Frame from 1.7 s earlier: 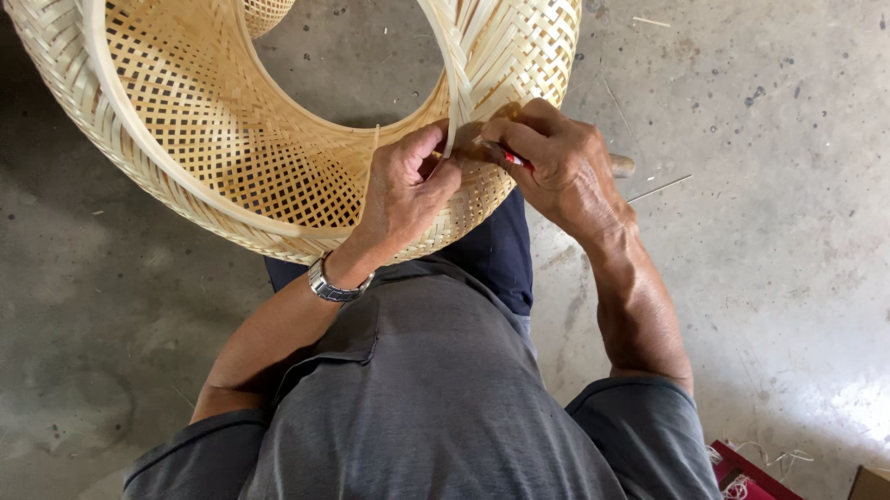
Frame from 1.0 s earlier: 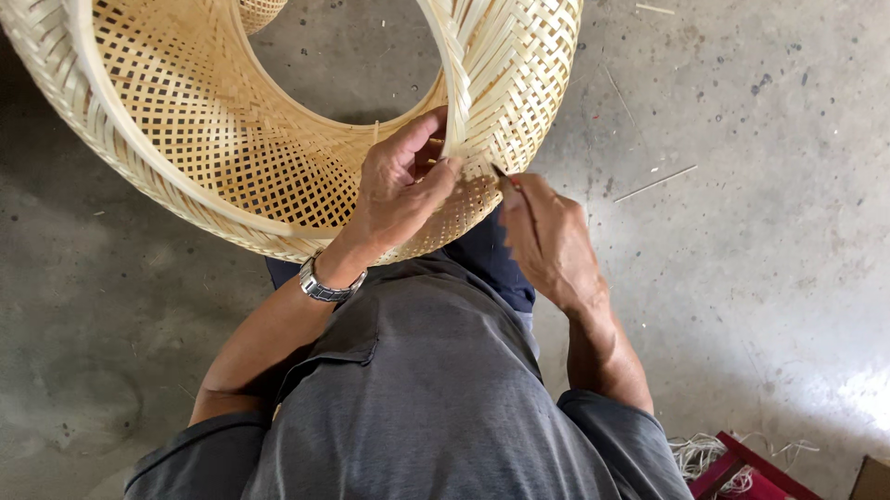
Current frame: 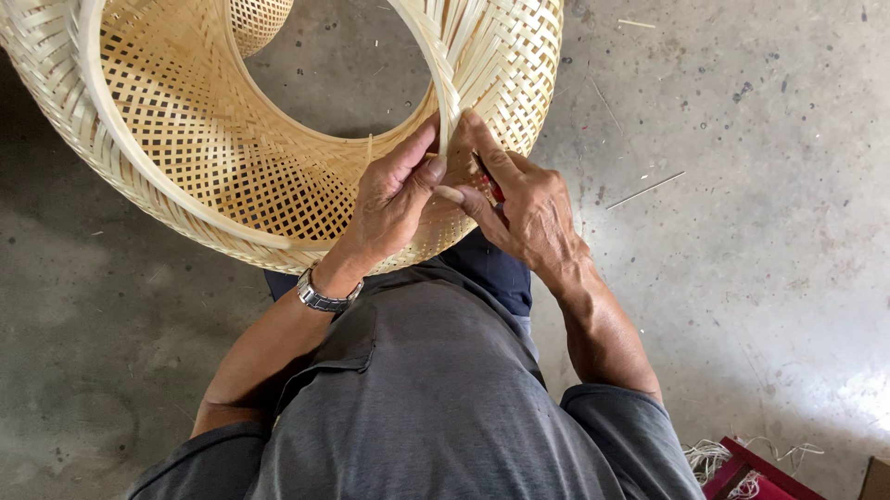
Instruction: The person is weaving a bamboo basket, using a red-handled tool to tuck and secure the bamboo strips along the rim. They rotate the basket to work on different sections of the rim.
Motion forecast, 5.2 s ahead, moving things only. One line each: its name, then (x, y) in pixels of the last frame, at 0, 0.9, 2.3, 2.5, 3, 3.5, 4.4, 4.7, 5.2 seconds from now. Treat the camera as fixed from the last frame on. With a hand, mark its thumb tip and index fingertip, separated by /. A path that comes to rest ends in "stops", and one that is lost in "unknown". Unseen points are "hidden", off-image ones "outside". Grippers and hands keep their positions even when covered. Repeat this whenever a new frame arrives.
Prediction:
large woven bamboo basket: (281, 136) (279, 132) (307, 146) (307, 144) (347, 110) (259, 133) (261, 139) (258, 140) (275, 133)
red-handled knife: (491, 186) (541, 173) (573, 163) (574, 160) (567, 160) (521, 187) (519, 214) (542, 207) (568, 139)
left hand: (440, 163)/(447, 111) (444, 164)/(452, 122) (460, 146)/(433, 161) (450, 137)/(434, 157) outside (433, 114)/(420, 53) (437, 143)/(395, 74) (434, 152)/(398, 89) (360, 50)/(373, 32)
right hand: (446, 198)/(478, 113) (502, 143)/(541, 90) (513, 145)/(566, 80) (511, 147)/(565, 82) (508, 146)/(558, 85) (470, 178)/(509, 116) (467, 203)/(507, 140) (501, 191)/(532, 149) (504, 146)/(551, 48)

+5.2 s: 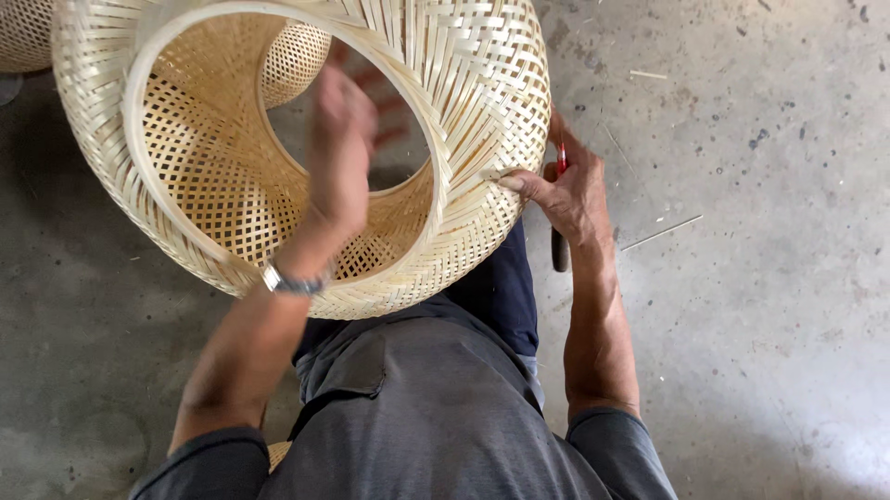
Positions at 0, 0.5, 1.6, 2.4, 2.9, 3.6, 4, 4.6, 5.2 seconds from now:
large woven bamboo basket: (295, 169) (265, 124) (293, 160) (296, 154) stops
red-handled knife: (560, 174) (513, 216) (535, 270) (492, 202) (485, 194) stops
left hand: (370, 99)/(383, 84) (388, 60)/(410, 42) (420, 145)/(435, 110) (464, 166)/(440, 132) (464, 169)/(440, 139) (463, 172)/(439, 135) (467, 172)/(438, 125) stops
right hand: (500, 180)/(543, 94) (464, 228)/(496, 167) (536, 230)/(522, 227) (496, 215)/(494, 210) (493, 204)/(491, 204) (504, 198)/(498, 204) (503, 202)/(497, 207) (497, 205)/(498, 202) (494, 202)/(494, 195)

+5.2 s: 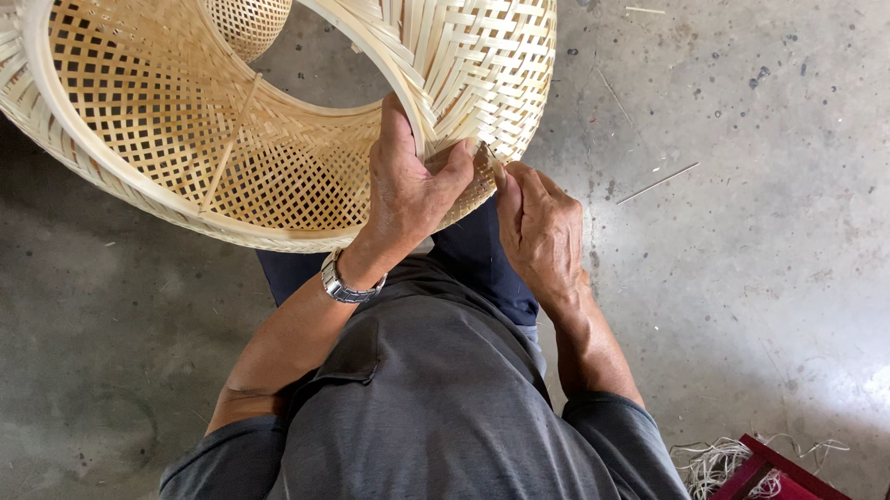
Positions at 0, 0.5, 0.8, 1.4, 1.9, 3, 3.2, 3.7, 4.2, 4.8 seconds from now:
red-handled knife: (494, 160) (496, 165) (497, 165) (533, 188) (526, 175) (550, 212) (527, 177) (486, 189) (487, 176) (486, 170)
left hand: (470, 143)/(436, 85) (470, 145)/(435, 84) (471, 143)/(436, 84) (470, 142)/(433, 86) (468, 143)/(431, 82) (403, 122)/(431, 92) (408, 120)/(434, 87) (411, 121)/(440, 105) (420, 127)/(441, 107) (444, 135)/(438, 92)
right hand: (502, 176)/(501, 167) (501, 181)/(502, 173) (502, 178)/(504, 170) (494, 185)/(509, 161) (485, 168)/(494, 145) (577, 166)/(547, 142) (525, 184)/(528, 168) (464, 196)/(488, 174) (465, 185)/(492, 158) (464, 177)/(487, 149)

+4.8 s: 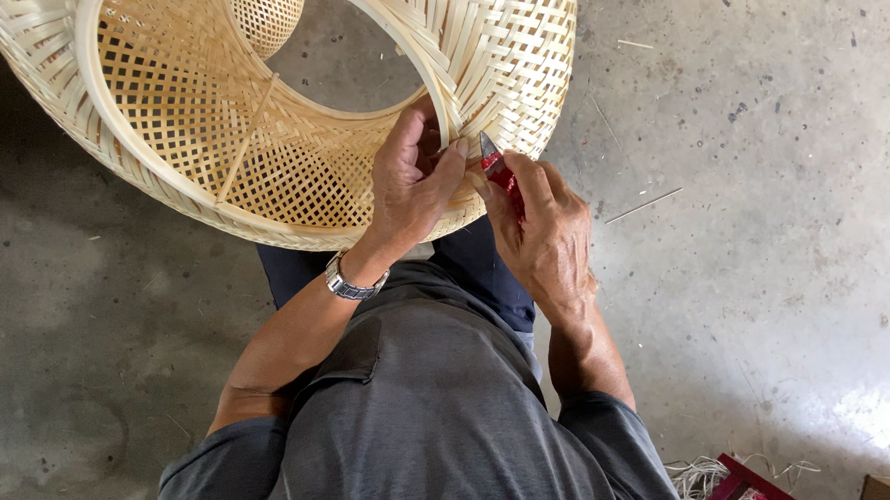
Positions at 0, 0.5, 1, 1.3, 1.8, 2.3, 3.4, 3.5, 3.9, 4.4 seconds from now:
red-handled knife: (502, 178) (512, 213) (510, 225) (520, 230) (501, 234) (486, 221) (546, 227) (536, 226) (521, 186) (532, 184)
left hand: (461, 142)/(459, 101) (466, 154)/(460, 115) (474, 165)/(468, 126) (471, 162)/(468, 131) (477, 156)/(469, 130) (477, 152)/(467, 131) (470, 147)/(461, 131) (469, 146)/(460, 129) (472, 144)/(459, 125) (470, 131)/(462, 121)
right hand: (481, 184)/(504, 157) (499, 184)/(497, 173) (490, 184)/(482, 182) (497, 177)/(485, 179) (494, 171)/(482, 161) (504, 165)/(482, 158) (564, 169)/(539, 162) (530, 182)/(526, 160) (505, 186)/(518, 154) (511, 183)/(527, 151)

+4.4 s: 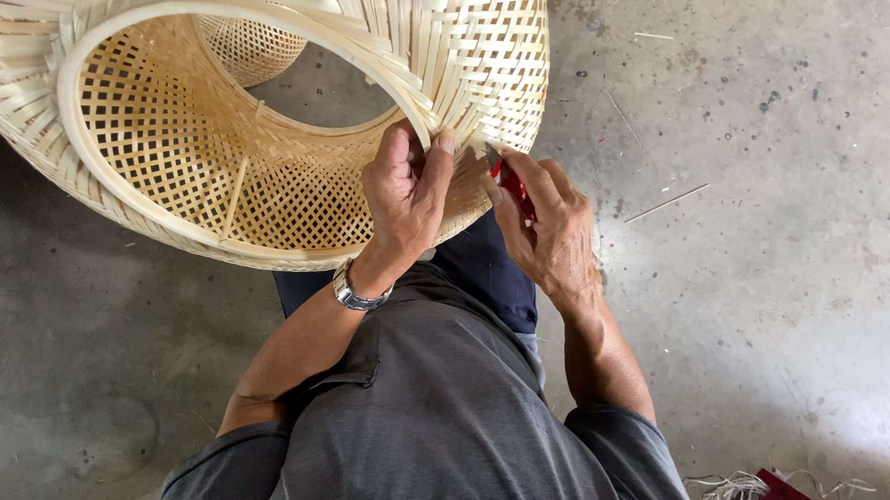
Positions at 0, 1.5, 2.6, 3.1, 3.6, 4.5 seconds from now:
large woven bamboo basket: (275, 135) (285, 140) (288, 141) stops
red-handled knife: (513, 187) (478, 173) (523, 190) (524, 191) (519, 191) (495, 203)
left hand: (447, 138)/(438, 127) (445, 178)/(438, 113) (452, 152)/(428, 137) (450, 145)/(432, 147) (458, 146)/(431, 156) (459, 151)/(435, 152)
right hand: (491, 188)/(507, 155) (471, 194)/(485, 147) (506, 199)/(525, 160) (505, 199)/(526, 160) (500, 202)/(519, 158) (489, 189)/(475, 139)

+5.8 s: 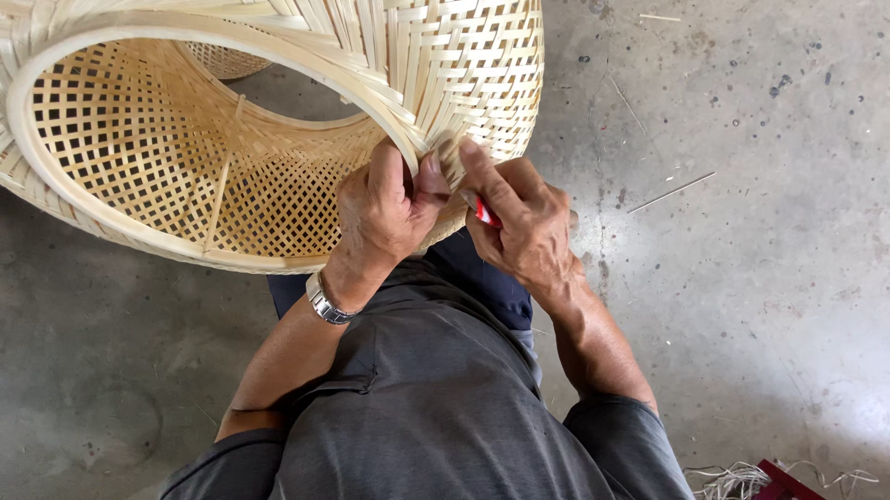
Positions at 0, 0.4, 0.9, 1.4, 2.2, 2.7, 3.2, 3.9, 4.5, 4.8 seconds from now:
large woven bamboo basket: (271, 136) (271, 137) (269, 137) (269, 143) (267, 160) (265, 164) (264, 165) (262, 161) stops
red-handled knife: (485, 211) (492, 205) (508, 158) (515, 179) (524, 212) (477, 197) (477, 191) (457, 210) (452, 205) (465, 206)
left hand: (440, 156)/(414, 148) (436, 161)/(416, 140) (429, 149)/(420, 125) (407, 148)/(408, 97) (386, 122)/(388, 76) (391, 131)/(391, 77) (392, 137)/(395, 79) (390, 133)/(394, 76) (393, 134)/(395, 79) (392, 139)/(396, 92)
right hand: (470, 193)/(470, 140) (484, 173)/(481, 124) (509, 177)/(524, 118) (527, 144)/(538, 97) (492, 199)/(509, 161) (445, 192)/(447, 148) (450, 182)/(451, 155) (434, 213)/(439, 157) (427, 204)/(429, 144) (434, 208)/(447, 148)

